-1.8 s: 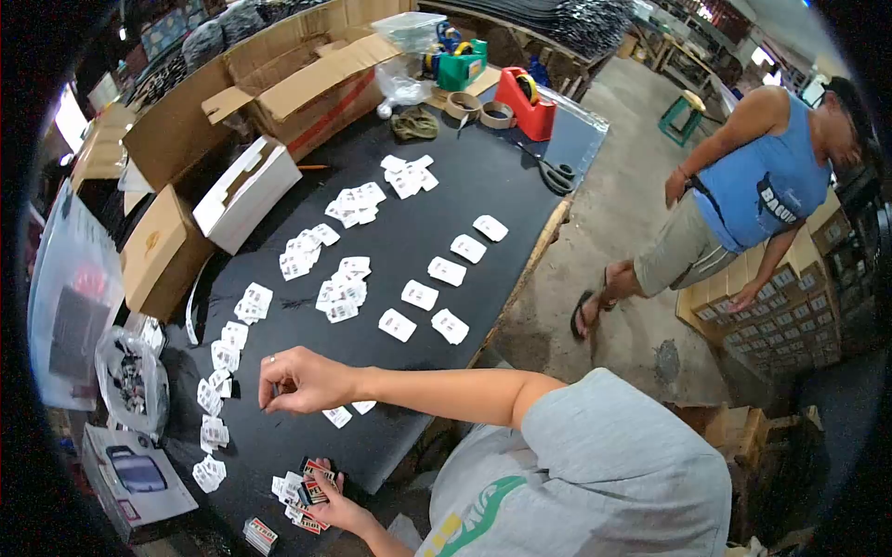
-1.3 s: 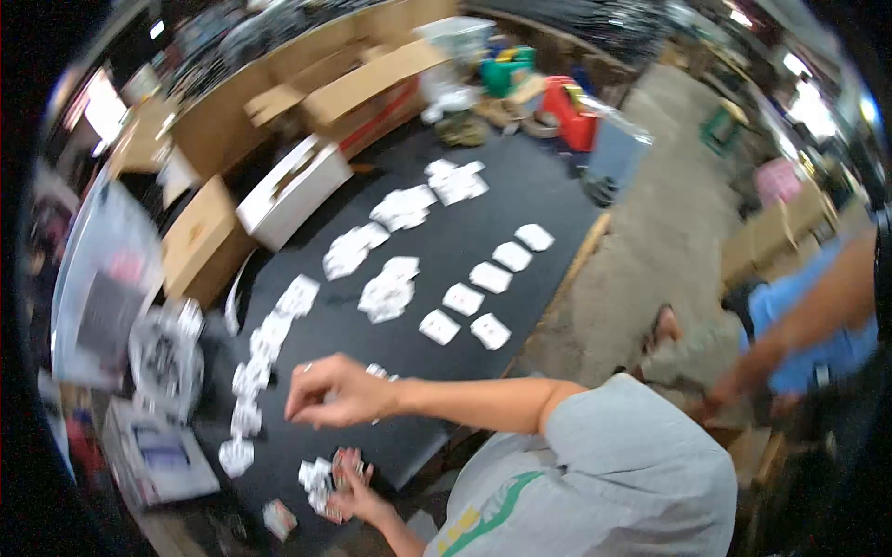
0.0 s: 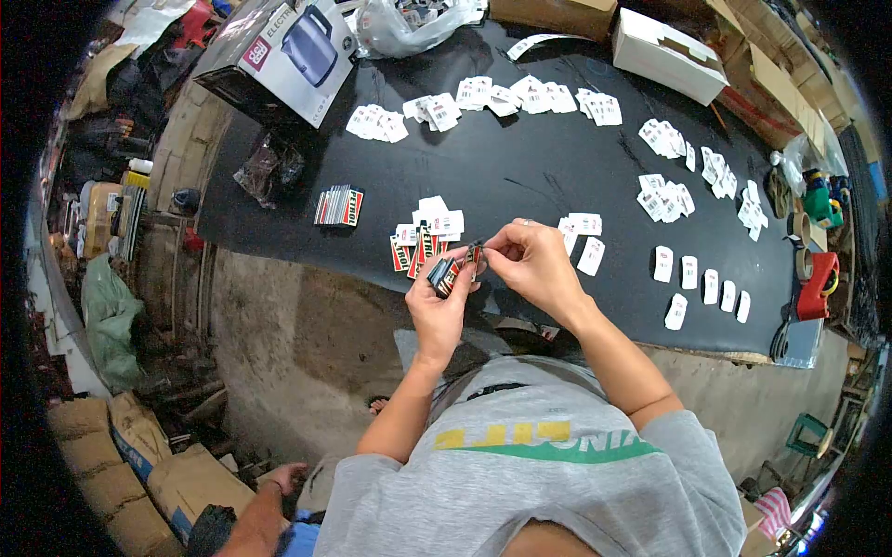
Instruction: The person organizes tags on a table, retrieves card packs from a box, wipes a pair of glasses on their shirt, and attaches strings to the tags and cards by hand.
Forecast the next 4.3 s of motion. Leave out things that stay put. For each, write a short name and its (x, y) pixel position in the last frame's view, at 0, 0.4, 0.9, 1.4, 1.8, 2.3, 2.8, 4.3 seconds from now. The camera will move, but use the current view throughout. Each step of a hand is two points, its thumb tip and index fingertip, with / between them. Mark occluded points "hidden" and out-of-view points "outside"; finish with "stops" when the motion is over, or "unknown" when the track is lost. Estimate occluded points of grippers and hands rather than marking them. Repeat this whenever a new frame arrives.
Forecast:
stack of Petrol cards: (447, 274) (465, 286) (439, 276) (421, 296) (454, 320) (478, 293) (481, 295) (471, 270)
white barcode tag with string: hidden (515, 279) (482, 256) (463, 214) (462, 204) stops
red Petrol card: (474, 260) (466, 261) (456, 261) (453, 248) stops
left hand: (471, 266)/(466, 250) (467, 279)/(473, 259) (457, 270)/(454, 259) (443, 287)/(438, 274) (446, 303)/(471, 295) (482, 278)/(500, 273) (494, 287)/(504, 280) (488, 264)/(480, 260)
right hand: (491, 254)/(493, 254) (488, 252)/(485, 254) (461, 178)/(467, 186) (433, 153)/(441, 161) (398, 257)/(377, 238) (609, 496)/(597, 496) (514, 183)/(523, 176) (504, 256)/(500, 244)

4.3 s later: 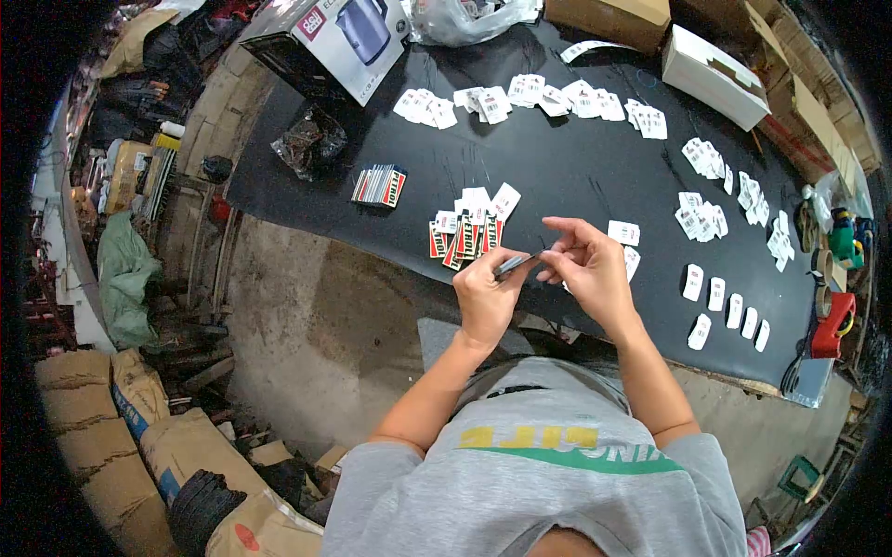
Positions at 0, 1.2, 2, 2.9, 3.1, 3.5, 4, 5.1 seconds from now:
stack of Petrol cards: (511, 265) (450, 291) (526, 266) (505, 261) (504, 262) (443, 261) (408, 275) (475, 258)
white barcode tag with string: (623, 233) (623, 233) (643, 219) (537, 221) (518, 222) (473, 225) (479, 200) (479, 200)
red Petrol card: (527, 262) (489, 247) stops
red Petrol card: hidden hidden hidden hidden hidden (457, 250) (472, 234) (472, 234)
left hand: (529, 261)/(521, 255) (470, 281)/(470, 274) (536, 262)/(547, 255) (528, 254)/(522, 248) (506, 262)/(508, 244) (466, 253)/(459, 248) (430, 261)/(426, 250) (500, 252)/(494, 244)
right hand: (546, 254)/(543, 241) (562, 170)/(573, 163) (635, 164)/(635, 165) (546, 242)/(547, 242) (530, 230)/(524, 231) (469, 153)/(475, 164) (566, 170)/(581, 157) (522, 244)/(520, 242)

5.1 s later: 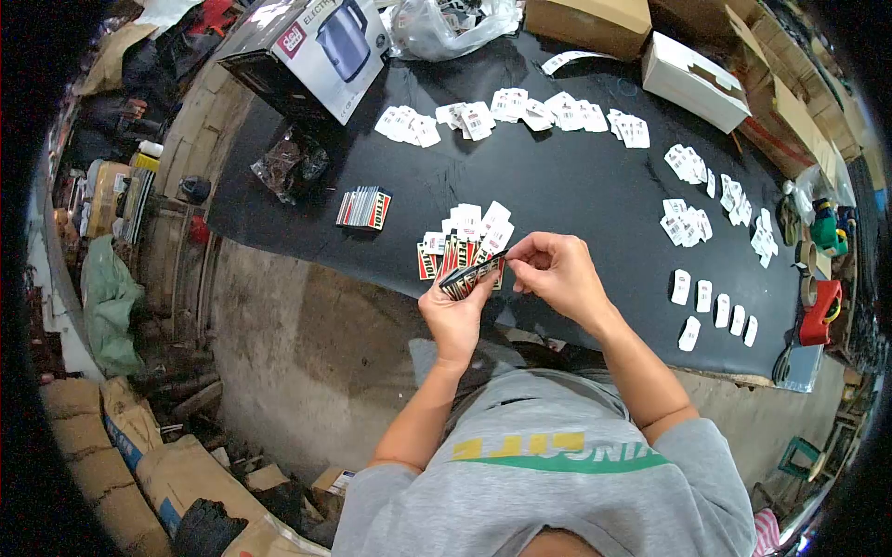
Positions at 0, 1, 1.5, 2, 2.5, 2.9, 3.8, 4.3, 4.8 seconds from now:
stack of Petrol cards: (467, 280) (404, 289) (429, 303) (528, 293) (517, 290) (530, 279) (507, 276) (503, 278) (460, 300)
white barcode tag with string: hidden hidden hidden hidden (687, 217) (693, 167) (604, 243) (545, 287) (521, 231)
red Petrol card: (492, 269) (432, 274) (433, 263) stops
red Petrol card: hidden hidden hidden hidden hidden hidden (537, 268) (532, 267) (513, 264)
left hand: (492, 272)/(485, 265) (425, 285)/(420, 279) (432, 292)/(437, 282) (535, 286)/(542, 284) (528, 283)/(534, 280) (542, 279)/(546, 271) (534, 271)/(533, 260) (521, 274)/(519, 263) (490, 295)/(483, 283)
right hand: (514, 264)/(512, 262) (414, 171)/(421, 182) (570, 170)/(575, 158) (669, 183)/(667, 176) (676, 164)/(677, 163) (719, 143)/(722, 142) (555, 258)/(551, 240) (546, 206)/(545, 212) (524, 167)/(527, 165)

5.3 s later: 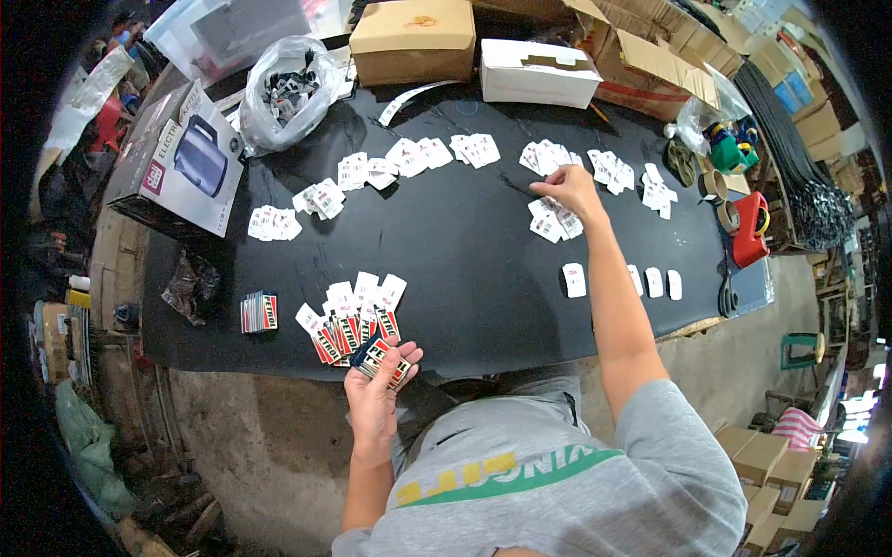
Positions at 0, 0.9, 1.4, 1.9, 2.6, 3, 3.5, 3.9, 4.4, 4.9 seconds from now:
stack of Petrol cards: (382, 363) (398, 355) (393, 350) (397, 349) (403, 342) (397, 333) (405, 331) (414, 339) (411, 344) (376, 350)
white barcode tag with string: hidden hidden (514, 281) (506, 280) (530, 284) (492, 323) (479, 333) (468, 342) (453, 352) (399, 320)
red Petrol card: hidden hidden hidden hidden hidden hidden (427, 319) (432, 322) (411, 332) (393, 341)
left hand: (391, 349)/(394, 339) (402, 348)/(409, 331) (400, 344)/(405, 326) (402, 343)/(409, 326) (409, 337)/(417, 323) (415, 328)/(411, 320) (424, 325)/(422, 320) (430, 330)/(424, 322) (411, 339)/(410, 322) (394, 345)/(389, 341)
right hand: (537, 188)/(551, 189) (516, 228)/(526, 227) (494, 250)/(508, 243) (492, 233)/(501, 228) (503, 226)/(503, 223) (454, 297)/(453, 296) (439, 311)/(443, 307) (445, 307)/(444, 304) (424, 323)/(416, 320) (367, 247)/(373, 254)

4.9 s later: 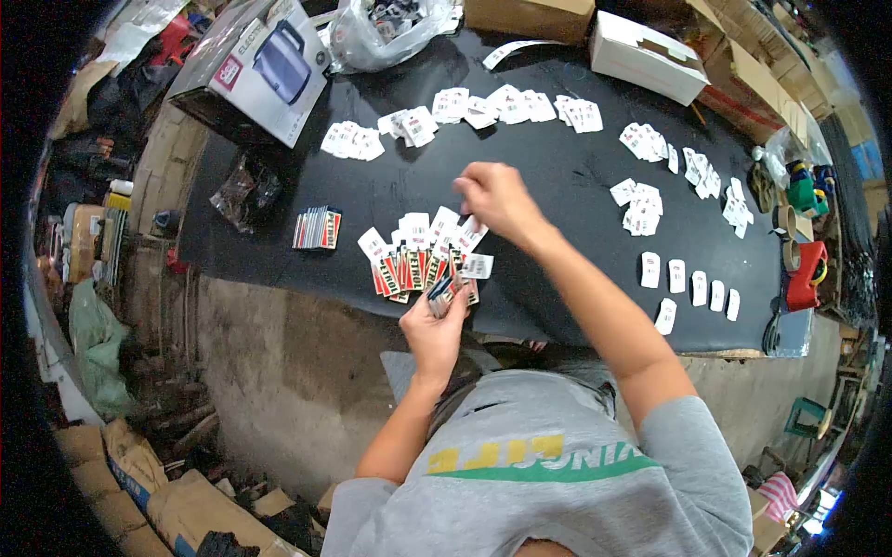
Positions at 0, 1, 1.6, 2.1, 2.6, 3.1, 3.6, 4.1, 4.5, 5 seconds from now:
stack of Petrol cards: (442, 292) (479, 310) (482, 305) (485, 298) (481, 288) (491, 289) (476, 276) (470, 280) (491, 301) (423, 298)
white barcode tag with string: (475, 266) (469, 244) (469, 244) (469, 244) (469, 244) (469, 244) (469, 244) (469, 244) (469, 244) hidden
white barcode tag with string: hidden hidden (639, 212) (603, 184) (590, 218) (610, 213) (558, 254) (512, 247) (482, 243) (451, 239)
red Petrol card: hidden hidden hidden hidden hidden hidden hidden (494, 271) (475, 273) (454, 275)
left hand: (463, 291)/(457, 285) (497, 301)/(505, 294) (490, 299)/(501, 285) (498, 294)/(504, 286) (497, 287)/(497, 280) (508, 286)/(510, 280) (497, 273)/(495, 265) (499, 277)/(495, 269) (497, 283)/(498, 273) (446, 295)/(439, 287)
right hand: (458, 182)/(461, 191) (605, 170)/(611, 170) (615, 150)/(614, 146) (640, 132)/(633, 127) (611, 167)/(603, 161) (606, 183)/(603, 176) (560, 243)/(556, 237) (520, 271)/(524, 267) (517, 270)/(508, 270) (452, 181)/(453, 188)

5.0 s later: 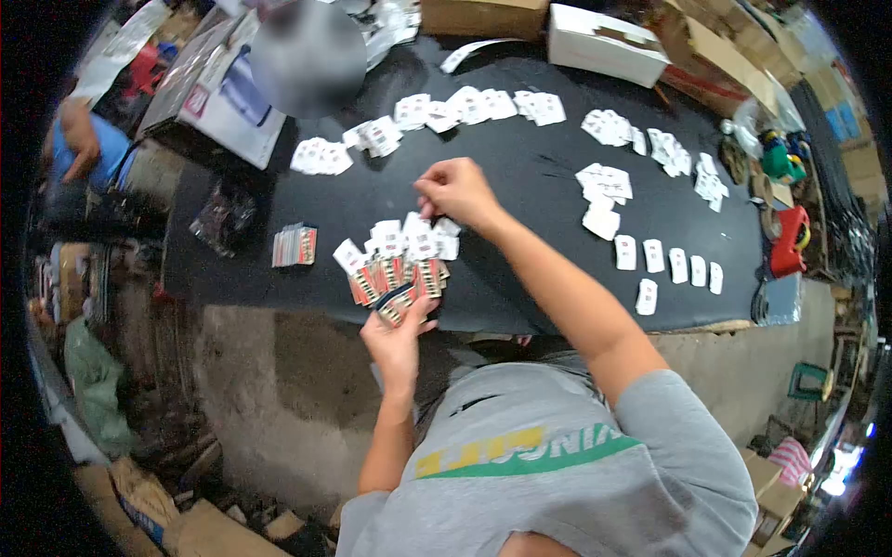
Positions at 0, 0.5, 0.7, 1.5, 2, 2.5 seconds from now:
stack of Petrol cards: (400, 302) (426, 294) (463, 286) (447, 276) (446, 286) (423, 289)
red Petrol card: hidden hidden hidden (472, 270) (457, 271) (444, 273)
left hand: (422, 297)/(415, 290) (433, 289)/(441, 278) (479, 285)/(484, 274) (468, 266)/(465, 259) (469, 273)/(466, 260) (445, 279)/(441, 271)
right hand: (418, 186)/(419, 192) (563, 161)/(568, 150) (566, 160)/(567, 158) (494, 257)/(497, 258) (492, 257)/(490, 252) (448, 204)/(450, 218)

